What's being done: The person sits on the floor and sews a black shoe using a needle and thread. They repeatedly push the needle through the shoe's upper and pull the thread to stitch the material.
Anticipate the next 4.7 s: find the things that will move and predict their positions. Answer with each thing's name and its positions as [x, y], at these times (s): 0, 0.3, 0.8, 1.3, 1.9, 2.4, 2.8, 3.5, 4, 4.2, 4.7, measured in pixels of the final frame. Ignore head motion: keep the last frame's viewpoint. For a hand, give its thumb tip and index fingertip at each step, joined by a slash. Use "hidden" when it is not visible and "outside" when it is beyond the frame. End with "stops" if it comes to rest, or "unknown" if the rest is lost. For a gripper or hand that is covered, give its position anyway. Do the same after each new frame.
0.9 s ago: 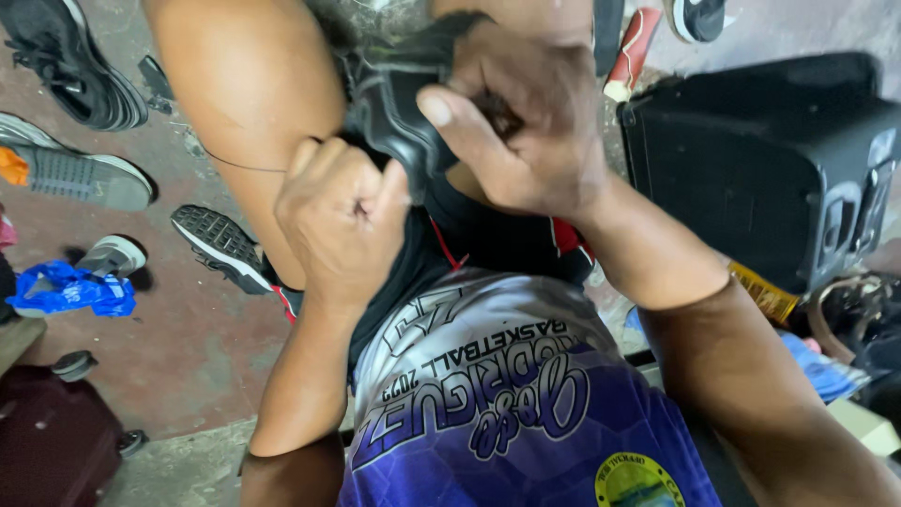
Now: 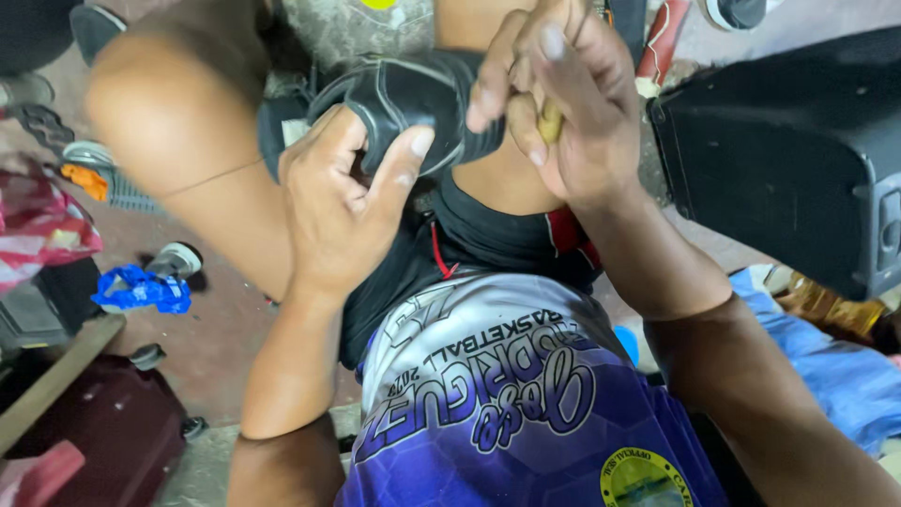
black leather shoe: [394, 110] [386, 86] [391, 98] [386, 107] [393, 124] [413, 121] [378, 115] [401, 113] [403, 118] [398, 124] [398, 105]
sewing awl with yellowish handle: [550, 118] [671, 124] [474, 134] [462, 131] [526, 139] [547, 135] [462, 151] [493, 139] [516, 130] [599, 112] [592, 140]
black thread: [214, 177] [538, 92] [538, 93] [530, 90] [277, 231] [269, 253] [251, 204] [259, 197] [263, 199] [546, 107] [528, 132]
left hand: [420, 132]/[403, 129] [428, 150]/[414, 133] [428, 152]/[414, 143] [425, 156]/[404, 149] [191, 252]/[200, 262] [262, 248]/[252, 255] [375, 167]/[372, 156] [402, 170]/[399, 167] [401, 165]/[397, 157] [380, 177]/[384, 158] [501, 162]/[489, 142]
right hand: [570, 39]/[535, 78] [630, 76]/[606, 48] [508, 144]/[487, 124] [500, 161]/[477, 129] [488, 132]/[505, 131] [521, 129]/[545, 132] [469, 155]/[479, 148] [490, 160]/[483, 151] [509, 150]/[570, 122] [580, 131]/[655, 105] [548, 159]/[620, 141]

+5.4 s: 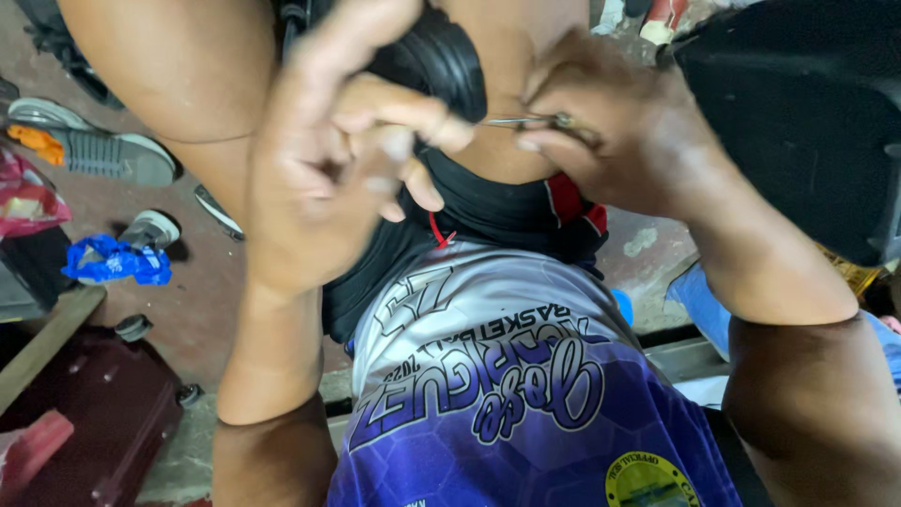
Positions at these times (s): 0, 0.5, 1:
black leather shoe: [408, 63] [378, 70] [360, 72]
black thread: [493, 124] [474, 149] [475, 159]
left hand: [409, 140]/[394, 22] [491, 183]/[381, 10] [477, 178]/[369, 1]

